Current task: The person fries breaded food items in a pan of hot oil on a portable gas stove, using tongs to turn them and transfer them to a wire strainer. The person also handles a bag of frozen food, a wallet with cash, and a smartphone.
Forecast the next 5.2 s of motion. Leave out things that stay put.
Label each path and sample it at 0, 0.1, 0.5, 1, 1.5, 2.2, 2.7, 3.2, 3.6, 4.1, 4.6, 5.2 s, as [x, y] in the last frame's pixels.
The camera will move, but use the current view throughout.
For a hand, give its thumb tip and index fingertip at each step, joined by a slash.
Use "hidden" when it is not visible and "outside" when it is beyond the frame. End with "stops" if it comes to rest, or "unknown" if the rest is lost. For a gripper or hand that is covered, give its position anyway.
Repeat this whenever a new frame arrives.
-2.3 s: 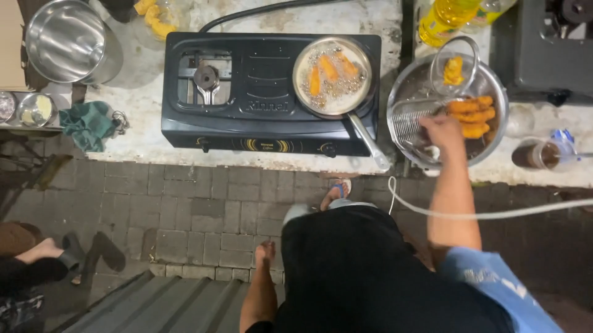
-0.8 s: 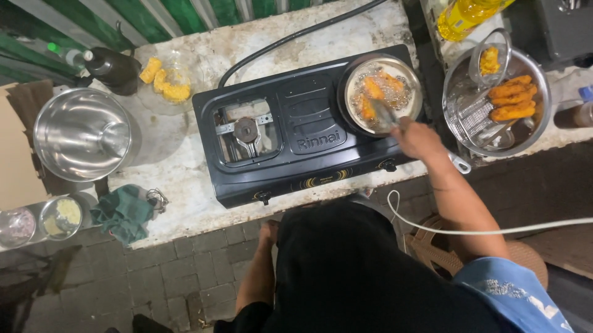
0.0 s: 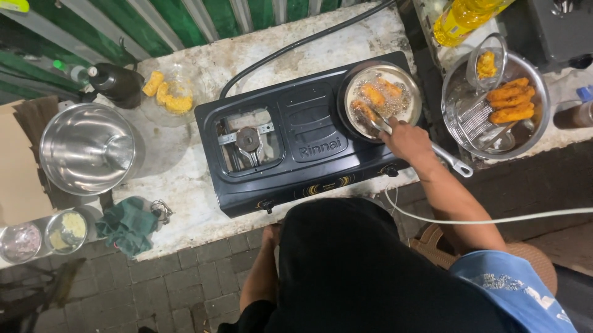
metal tongs: [377, 121] [379, 119] [394, 127] [389, 107] [397, 109] [398, 108] [400, 103] [404, 109] [396, 105] [404, 97] [415, 99] [545, 105]
golden fried breaded stick: [390, 88] [390, 88] [390, 88] [390, 88] [390, 88] [390, 88] [380, 90] [379, 98] [385, 89] [390, 85] [404, 86] [522, 97]
left hand: [284, 220]/[281, 227] [282, 222]/[279, 229] [284, 227]/[281, 232] [281, 227]/[279, 231] [279, 229]/[280, 235] [278, 226]/[277, 233] [277, 228]/[276, 234] [276, 228]/[274, 234] [276, 222]/[275, 228] [281, 212]/[278, 220] [287, 215]/[283, 222] [294, 229]/[290, 238]
right hand: [381, 135]/[390, 126] [384, 132]/[393, 125] [394, 139]/[402, 128] [390, 120]/[401, 112] [399, 125]/[410, 119] [394, 125]/[407, 116] [404, 121]/[412, 111] [407, 124]/[414, 117] [392, 116]/[406, 119] [412, 112]/[413, 112] [420, 112]/[422, 111] [550, 111]/[556, 99]

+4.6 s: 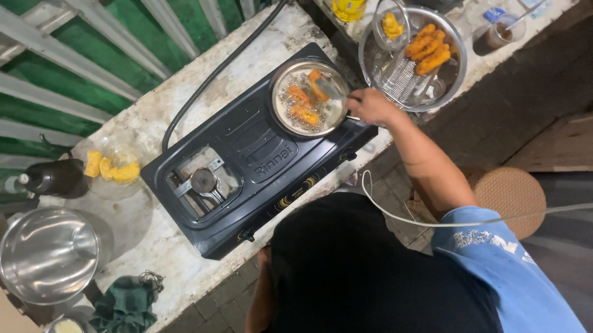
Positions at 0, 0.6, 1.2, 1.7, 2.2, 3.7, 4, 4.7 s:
metal tongs: [334, 93] [451, 52] [443, 45] [330, 102] [336, 93] [393, 86] [454, 77] [444, 61]
golden fried breaded stick: [318, 85] [427, 54] stops
golden fried breaded stick: [299, 95] [299, 95] [299, 95] [309, 93] [318, 87] [366, 69] [425, 76] [417, 77]
left hand: [272, 239]/[271, 247] [285, 249]/[285, 259] [296, 252]/[298, 258] [279, 251]/[285, 257] [284, 251]/[290, 255] [284, 252]/[289, 258] [285, 257]/[286, 260] [290, 255]/[293, 260]
right hand: [342, 103]/[346, 99] [456, 57]/[459, 43] [443, 63]/[446, 45] [333, 113]/[341, 101] [340, 107]/[351, 91] [402, 95]/[402, 80] [468, 84]/[466, 69] [447, 76]/[438, 60]

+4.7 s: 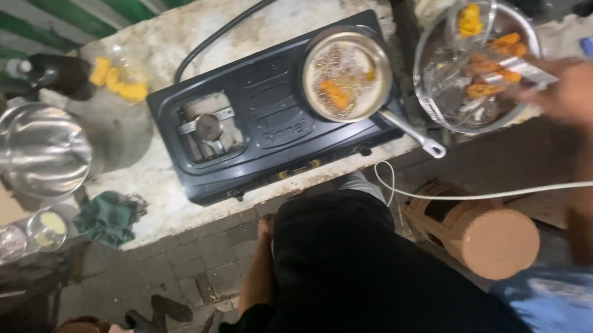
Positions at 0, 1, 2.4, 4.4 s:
metal tongs: [519, 70] [380, 82] [390, 73] [458, 51]
golden fried breaded stick: [335, 93] [350, 72] [359, 54] [436, 61]
left hand: [278, 213]/[279, 218] [275, 205]/[276, 211] [274, 202]/[276, 210] [281, 218]/[284, 217]
right hand: [513, 89]/[512, 67] [390, 101]/[397, 79] [393, 80]/[393, 77] [467, 63]/[470, 46]

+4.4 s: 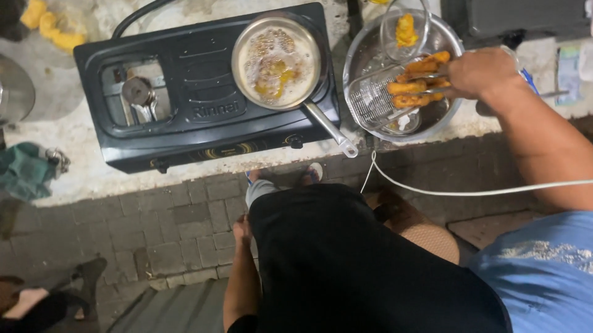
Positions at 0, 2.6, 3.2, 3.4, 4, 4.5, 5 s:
metal tongs: [435, 81] [411, 235] [267, 98] [268, 98] [329, 67] [355, 43] [282, 67]
clear glass plate: [56, 23] outside [136, 37] [158, 41] [173, 36] [155, 45] [155, 58]
yellow breaded piece: [69, 41] [156, 26] [250, 76] [260, 81] [332, 45] [357, 36] [419, 85]
yellow breaded piece: [33, 13] outside [191, 15] [216, 22] [218, 21] [198, 36] [222, 44]
yellow breaded piece: [48, 25] outside [120, 27] [145, 31] [158, 25] [140, 36] [145, 44]
left hand: [247, 214]/[251, 213] [168, 57]/[163, 54] [230, 92]/[229, 87] [239, 98]/[239, 92] [236, 92]/[234, 89] [213, 104]/[210, 101] [219, 109]/[217, 105]
right hand: [442, 95]/[448, 79] [394, 251]/[392, 254] [271, 118]/[284, 95] [269, 115]/[281, 94] [339, 86]/[344, 83] [352, 58]/[373, 54] [283, 89]/[293, 57]

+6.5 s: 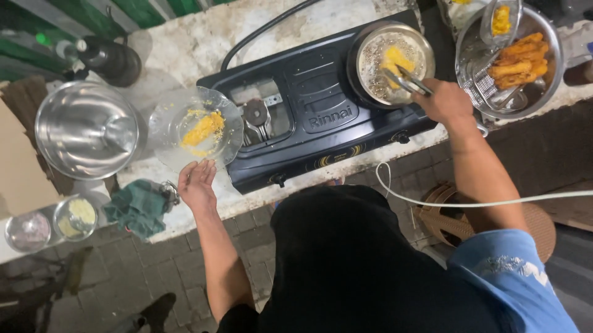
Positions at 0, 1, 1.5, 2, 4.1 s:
metal tongs: [408, 81] [458, 151] [491, 198] [323, 144] [149, 95]
clear glass plate: [196, 130] [190, 99] [221, 105] [260, 110] [260, 110]
yellow breaded piece: [391, 76] [432, 117] stops
yellow breaded piece: [204, 129] [194, 101] [223, 109] [261, 114] [261, 114]
left hand: [201, 164]/[195, 164] [211, 125]/[210, 126] [212, 136]/[212, 123] [320, 181]/[308, 156] [297, 230]/[299, 234]

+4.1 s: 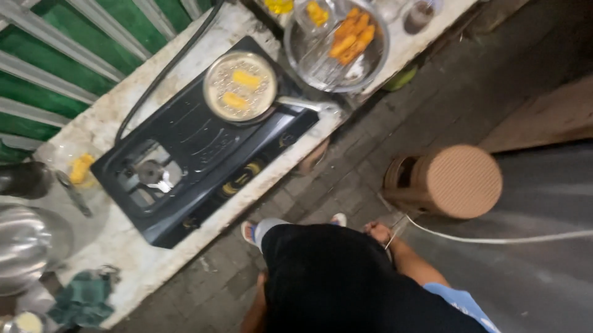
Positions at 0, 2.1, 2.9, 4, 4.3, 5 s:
left hand: [270, 262]/[276, 264] [316, 203]/[317, 204] [320, 207]/[316, 194] [312, 204]/[313, 203] [336, 211]/[335, 189] [368, 109]/[364, 118]
right hand: [364, 224]/[366, 229] [396, 10]/outside [403, 2]/outside [392, 16]/outside [405, 11]/outside outside

